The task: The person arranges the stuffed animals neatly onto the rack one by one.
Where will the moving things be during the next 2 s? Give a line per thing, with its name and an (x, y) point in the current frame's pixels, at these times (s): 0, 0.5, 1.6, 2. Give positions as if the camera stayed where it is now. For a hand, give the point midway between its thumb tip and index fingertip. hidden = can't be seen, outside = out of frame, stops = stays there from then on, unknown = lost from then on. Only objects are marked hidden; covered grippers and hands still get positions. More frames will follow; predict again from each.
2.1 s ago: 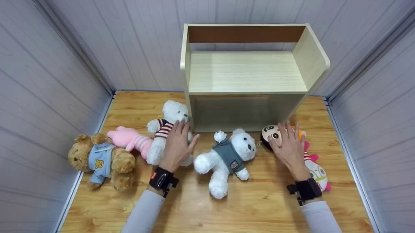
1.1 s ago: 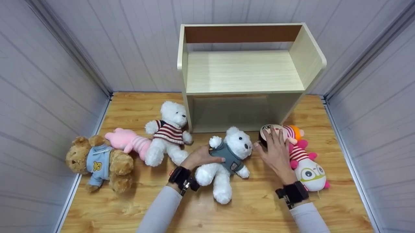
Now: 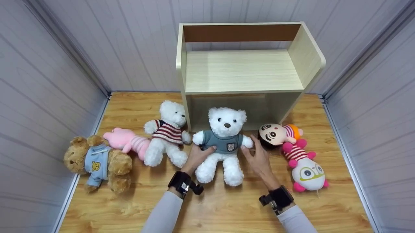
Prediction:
white teddy bear in gray sweater: (223, 142) (225, 139) (244, 109) (252, 106)
right hand: (245, 140) (229, 142) (249, 106) (257, 101)

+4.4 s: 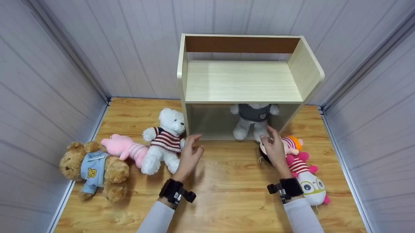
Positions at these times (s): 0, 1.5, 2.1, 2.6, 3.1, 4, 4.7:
white teddy bear in striped sweater: (166, 140) (170, 142) (169, 143) (167, 143) (168, 144) (202, 153) (215, 156)
left hand: (200, 140) (163, 135) (161, 136) (157, 137) (158, 137) (191, 143) (208, 146)
right hand: (262, 130) (259, 141) (260, 140) (258, 141) (257, 140) (239, 144) (223, 148)

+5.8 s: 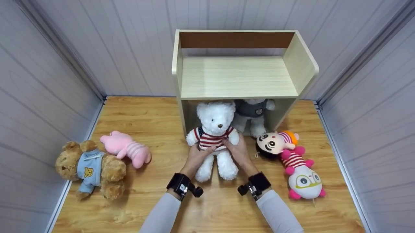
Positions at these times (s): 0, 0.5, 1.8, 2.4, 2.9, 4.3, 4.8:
white teddy bear in striped sweater: (213, 139) (207, 137) (213, 112) (220, 113) stops
left hand: (209, 142) (202, 139) (207, 111) (214, 114) (218, 113) (208, 122) (195, 126)
right hand: (225, 133) (233, 126) (239, 128) (239, 128) (239, 128) (238, 128) (246, 127)

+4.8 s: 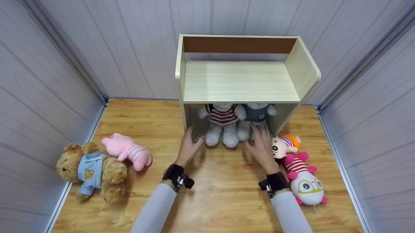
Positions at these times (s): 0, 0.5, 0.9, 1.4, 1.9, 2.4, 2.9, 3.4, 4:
brown teddy bear in blue hoodie: (92, 170) (92, 170) (92, 170) (92, 170) (92, 170) (94, 170) (93, 167) (94, 166) (96, 157)
left hand: (197, 130) (188, 135) (168, 133) (131, 130) (96, 138) (73, 154) (77, 160) (80, 162) (81, 153)
right hand: (247, 131) (247, 137) (248, 139) (248, 138) (247, 139) stops

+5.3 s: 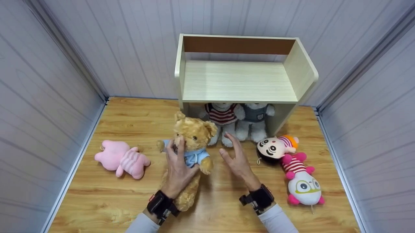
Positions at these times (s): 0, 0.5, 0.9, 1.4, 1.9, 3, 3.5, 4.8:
white teddy bear in striped sweater: (221, 116) (221, 116) (221, 116) (221, 116) (221, 116) (220, 117) (220, 116) (230, 116)
brown teddy bear in blue hoodie: (189, 157) (200, 159) (204, 157) (209, 151) (208, 151) (188, 156) (187, 157) (206, 136)
left hand: (190, 150) (201, 153) (205, 153) (184, 144) (202, 152) (182, 157) (181, 158) (201, 136)
right hand: (221, 139) (218, 135) (215, 134) (225, 131) (226, 132) (212, 133) (209, 134) (219, 134)

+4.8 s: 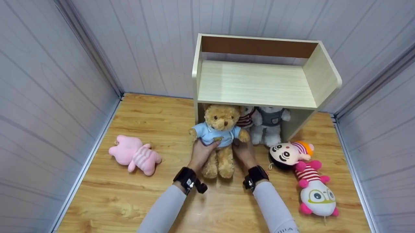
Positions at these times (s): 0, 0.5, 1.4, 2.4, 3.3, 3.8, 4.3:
brown teddy bear in blue hoodie: (219, 137) (220, 127) (218, 115) stops
left hand: (213, 137) (213, 124) (210, 114) (218, 125) (221, 126) (219, 126) (214, 134)

